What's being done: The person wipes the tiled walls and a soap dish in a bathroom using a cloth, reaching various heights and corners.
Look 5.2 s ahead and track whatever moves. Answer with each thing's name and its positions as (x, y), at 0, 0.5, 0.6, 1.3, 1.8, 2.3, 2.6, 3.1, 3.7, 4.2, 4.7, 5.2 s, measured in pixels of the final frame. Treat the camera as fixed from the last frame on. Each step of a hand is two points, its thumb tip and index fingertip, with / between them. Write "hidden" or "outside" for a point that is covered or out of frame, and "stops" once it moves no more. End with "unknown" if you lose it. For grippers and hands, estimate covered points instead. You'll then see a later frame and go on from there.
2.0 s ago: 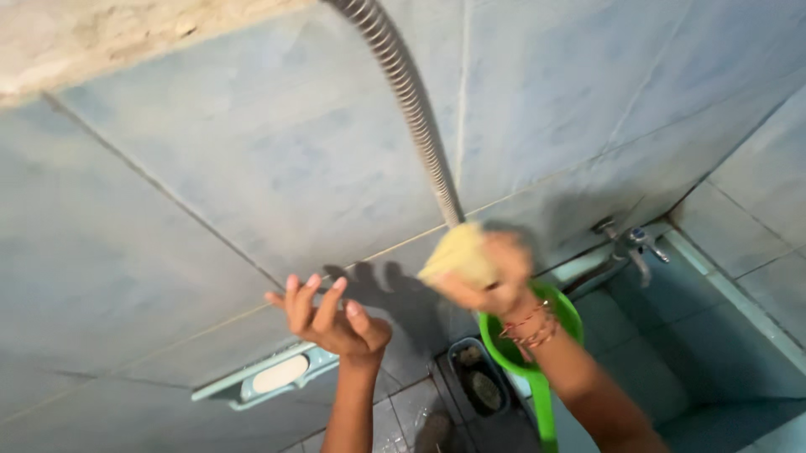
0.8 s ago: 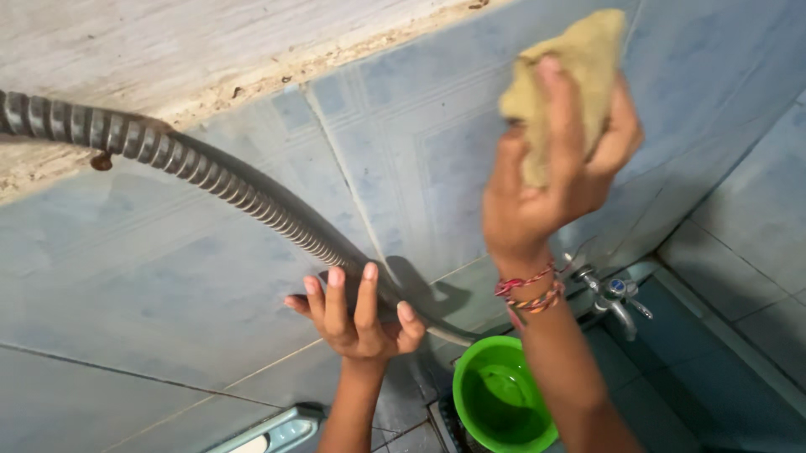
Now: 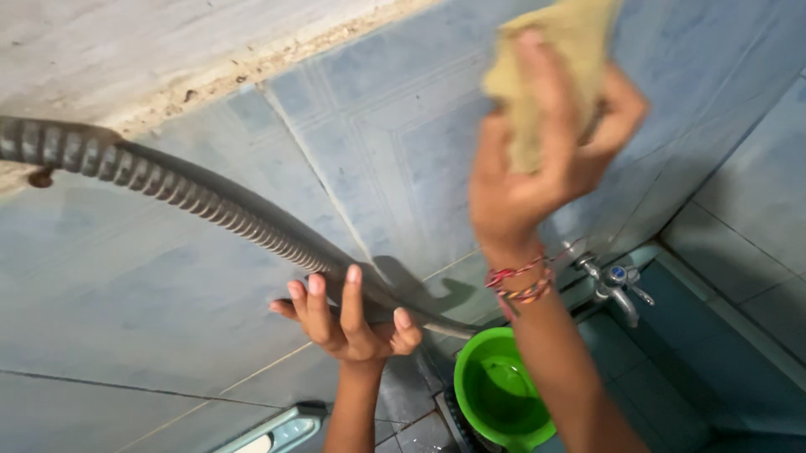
yellow cloth: (552, 69) (458, 94) (529, 74) (382, 198) (574, 149) (430, 222) (560, 189) (436, 258) (559, 228) (463, 280) (488, 278) (505, 240)
left hand: (400, 313)/(348, 272) (389, 333)/(339, 271) (388, 336)/(338, 269) (375, 341)/(337, 268) (366, 333)/(327, 262) (354, 311)/(329, 257) (354, 281)/(334, 257) (361, 283)/(342, 254) (363, 277)/(342, 251) (362, 283)/(340, 257) (369, 297)/(347, 269) (371, 299)/(356, 267)
right hand: (503, 109)/(528, 51) (410, 150)/(425, 103) (463, 114)/(486, 68) (366, 210)/(363, 194) (546, 164)/(565, 135) (400, 238)/(403, 240) (523, 205)/(539, 189) (424, 267)/(432, 266) (535, 236)/(563, 220) (446, 292)/(454, 299) (471, 290)/(483, 284) (487, 255)/(501, 245)

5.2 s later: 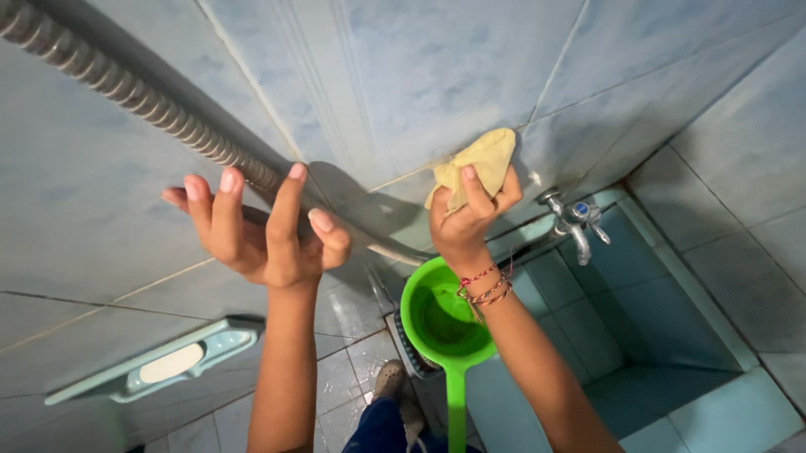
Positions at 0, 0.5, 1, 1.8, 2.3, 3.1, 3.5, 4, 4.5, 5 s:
yellow cloth: (476, 167) (484, 199) (498, 193) (537, 310) (559, 216) (602, 75) (536, 54) outside outside outside
green plastic water dipper: (451, 312) (451, 312) (461, 308) (462, 303) (471, 288) stops
left hand: (313, 213)/(297, 173) (482, 369)/(477, 342) (475, 377)/(473, 355) (409, 354)/(432, 330) (461, 300)/(478, 267) (399, 134)/(423, 108) (397, 141)/(419, 116) (396, 136)/(411, 113) (449, 149)/(437, 127) (479, 144)/(458, 116)
right hand: (454, 184)/(470, 171) (462, 214)/(479, 202) (481, 215)/(499, 193) (533, 304)/(540, 285) (550, 212)/(594, 193) (578, 84)/(618, 55) (520, 71)/(563, 31) outside outside outside

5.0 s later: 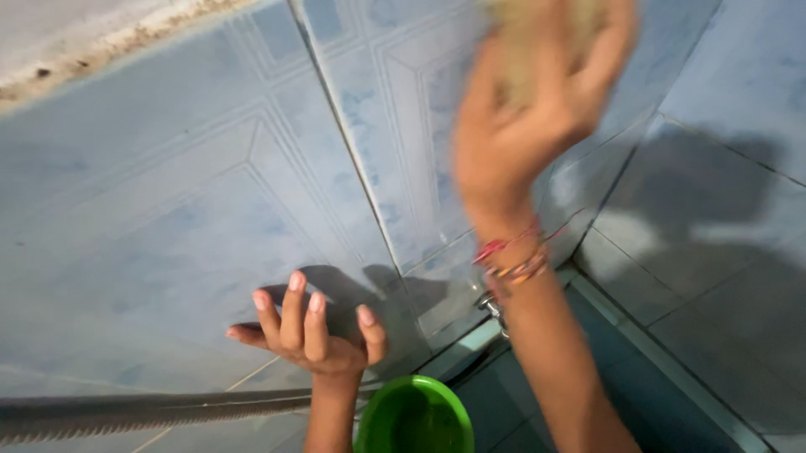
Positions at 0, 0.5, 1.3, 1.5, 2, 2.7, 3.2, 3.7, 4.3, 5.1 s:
yellow cloth: (542, 38) (582, 62) (516, 149) (558, 128) (433, 237) (455, 236) (540, 200) (414, 286) (542, 216) (527, 241)
left hand: (358, 308)/(318, 296) (369, 314)/(324, 329) (306, 349)/(288, 357) (307, 350)/(286, 365) (291, 334)/(289, 352) (305, 317)/(299, 344) (301, 324)/(294, 349) (307, 323)/(300, 348) (306, 325)/(301, 349) (391, 334)/(377, 335)
right hand: (508, 38)/outside (538, 86)/(562, 32) (483, 173)/(497, 143) (536, 144)/(562, 106) (415, 250)/(424, 240) (435, 256)/(455, 233) (526, 207)/(558, 187) (408, 298)/(420, 280) (531, 217)/(570, 197) (513, 248)/(550, 224)

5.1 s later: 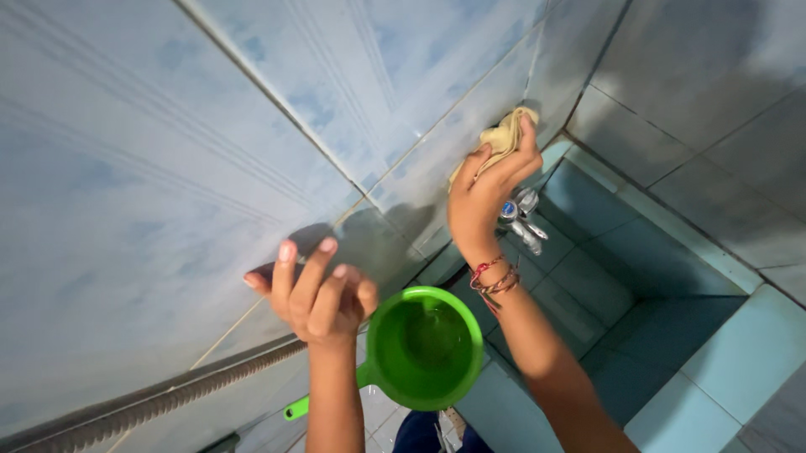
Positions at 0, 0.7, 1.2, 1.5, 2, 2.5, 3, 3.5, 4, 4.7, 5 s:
yellow cloth: (501, 141) (469, 196) (536, 123) (462, 187) (523, 128) (419, 204) (412, 143) (417, 160) (462, 180) (510, 139) (517, 122)
left hand: (353, 274)/(336, 278) (368, 276)/(344, 277) (368, 270)/(360, 273) (387, 270)/(383, 264) (390, 270)/(382, 259) (390, 320)/(374, 298) (329, 350)/(307, 337) (332, 318)/(294, 300) (355, 281)/(295, 256) (349, 283)/(298, 268) (387, 263)/(358, 242)
right hand: (485, 151)/(526, 117) (460, 200)/(498, 171) (523, 130)/(568, 104) (450, 192)/(492, 166) (515, 134)/(556, 107) (391, 230)/(425, 202) (373, 187)/(391, 160) (393, 183)/(409, 166) (445, 187)/(486, 161) (492, 162)/(529, 121) (505, 128)/(545, 100)

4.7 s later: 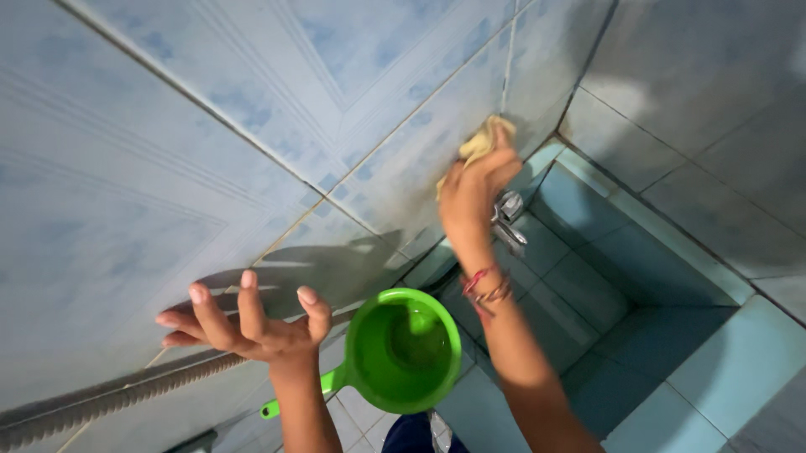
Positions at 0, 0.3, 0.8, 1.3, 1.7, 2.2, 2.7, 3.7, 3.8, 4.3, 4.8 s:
yellow cloth: (481, 145) (492, 127) (471, 115) outside outside outside outside (410, 20) (417, 20) outside (502, 5)
left hand: (303, 288)/(246, 273) (338, 269)/(302, 248) (381, 150)/(337, 104) (316, 181)/(258, 143) (290, 158)/(300, 151) (295, 147)/(296, 126) (270, 159)/(276, 137) (309, 152)/(244, 110) (311, 156)/(246, 113) (372, 151)/(369, 105) (386, 140)/(374, 90)
right hand: (464, 168)/(499, 126) (481, 133)/(520, 104) (447, 134)/(486, 89) outside outside outside outside (420, 3)/outside (394, 44)/(415, 3) outside (466, 43)/(496, 6)

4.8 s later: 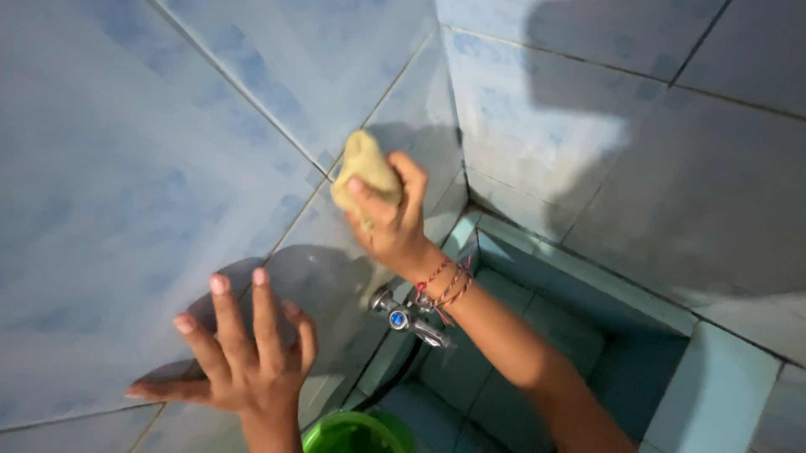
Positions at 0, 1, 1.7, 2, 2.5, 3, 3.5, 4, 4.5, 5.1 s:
yellow cloth: (363, 176) (402, 48) (420, 183) (364, 211) (432, 210) (403, 221) (468, 218) (450, 221) (417, 226) (435, 211)
left hand: (283, 313)/(259, 274) (291, 317)/(255, 281) (272, 337)/(216, 309) (267, 353)/(218, 319) (243, 351)/(216, 310) (332, 358)/(321, 341) (376, 315)/(369, 307) (375, 318)/(370, 309) (377, 322)/(371, 311) (362, 334)/(358, 324)
right hand: (344, 206)/(350, 187) (397, 39)/(421, 17) (411, 183)/(426, 169) (353, 231)/(358, 218) (423, 229)/(434, 210) (397, 244)/(406, 233) (463, 214)/(478, 206) (445, 218)/(464, 204) (403, 244)/(428, 225) (429, 219)/(450, 199)

